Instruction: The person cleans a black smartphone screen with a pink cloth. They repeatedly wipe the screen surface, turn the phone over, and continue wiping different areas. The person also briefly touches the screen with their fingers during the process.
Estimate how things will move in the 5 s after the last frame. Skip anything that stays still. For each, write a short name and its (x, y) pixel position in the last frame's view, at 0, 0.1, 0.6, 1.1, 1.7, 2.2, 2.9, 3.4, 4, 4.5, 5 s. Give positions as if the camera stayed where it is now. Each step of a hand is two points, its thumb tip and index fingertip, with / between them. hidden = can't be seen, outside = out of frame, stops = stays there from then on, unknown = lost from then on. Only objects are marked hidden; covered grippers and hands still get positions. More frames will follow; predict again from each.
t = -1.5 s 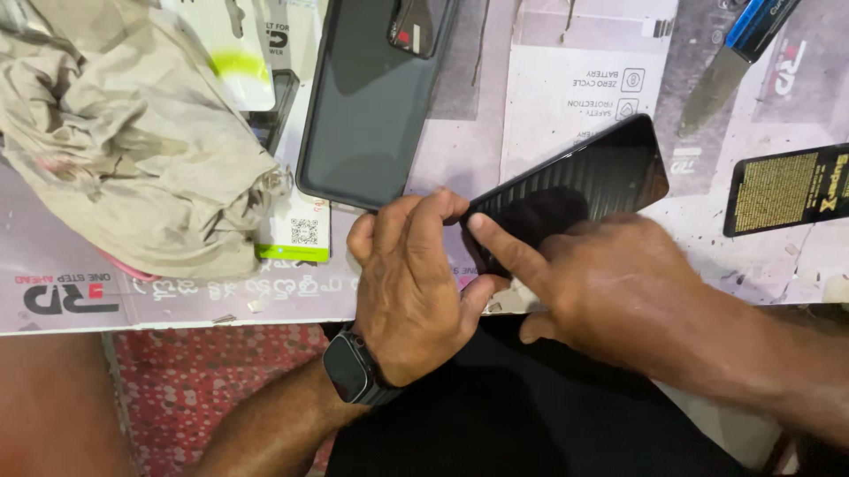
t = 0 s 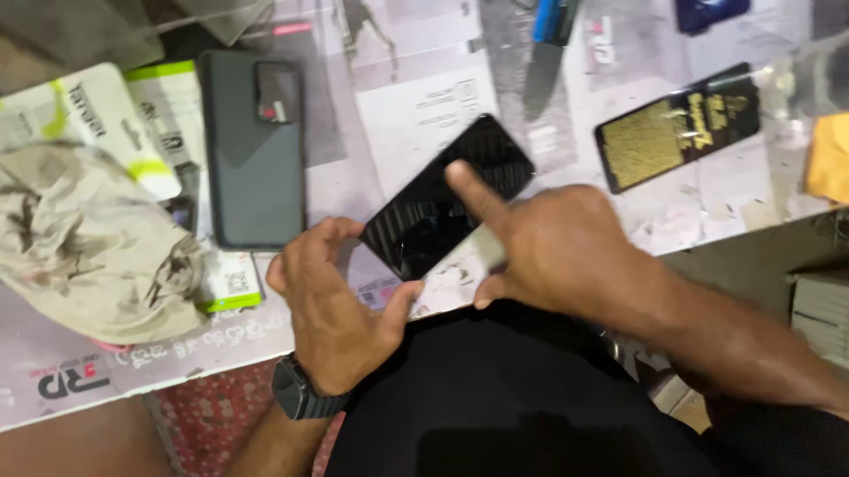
pink cloth: hidden hidden hidden hidden hidden hidden outside outside outside (626, 198) (406, 240)
orange cloth: (830, 156) (830, 156) (830, 156) (830, 156) (830, 156) (830, 156) outside (822, 133) (774, 177) stops
left hand: (415, 288)/(342, 220) (417, 289)/(344, 219) (422, 277)/(354, 218) (426, 274)/(358, 222) (412, 283)/(353, 221) (428, 277)/(376, 222) (388, 261)/(342, 220) (285, 211)/(281, 190) (361, 244)/(306, 199) (429, 264)/(372, 192) (415, 301)/(361, 245)
right hand: (483, 312)/(474, 166) (511, 305)/(523, 170) (552, 276)/(558, 245) (564, 255)/(579, 247) (783, 266)/(783, 270) outside outside outside outside (685, 195)/(663, 173) (417, 363)/(404, 266)

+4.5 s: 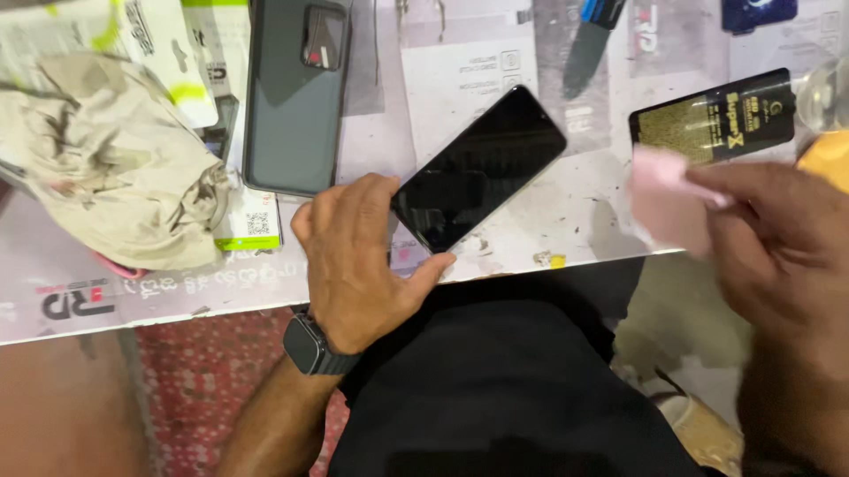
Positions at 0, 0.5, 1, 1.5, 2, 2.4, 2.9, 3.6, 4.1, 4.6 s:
pink cloth: (670, 199) (428, 233) (440, 220) (468, 195) (495, 164) (527, 178) (481, 158) (406, 235) (410, 232) (437, 221)
left hand: (445, 262)/(393, 180) (428, 299)/(378, 236) (434, 303)/(379, 234) (437, 305)/(378, 237) (437, 305)/(378, 240) (433, 307)/(371, 238) (435, 306)/(372, 239) (432, 301)/(347, 232) (432, 300)/(349, 231) (436, 298)/(360, 231)
right hand: (717, 203)/(696, 179) (428, 365)/(420, 262) (437, 382)/(425, 247) (461, 361)/(453, 217) (468, 330)/(480, 192) (522, 332)/(528, 203) (470, 319)/(473, 176) (445, 393)/(410, 264) (443, 397)/(409, 262) (445, 382)/(422, 237)

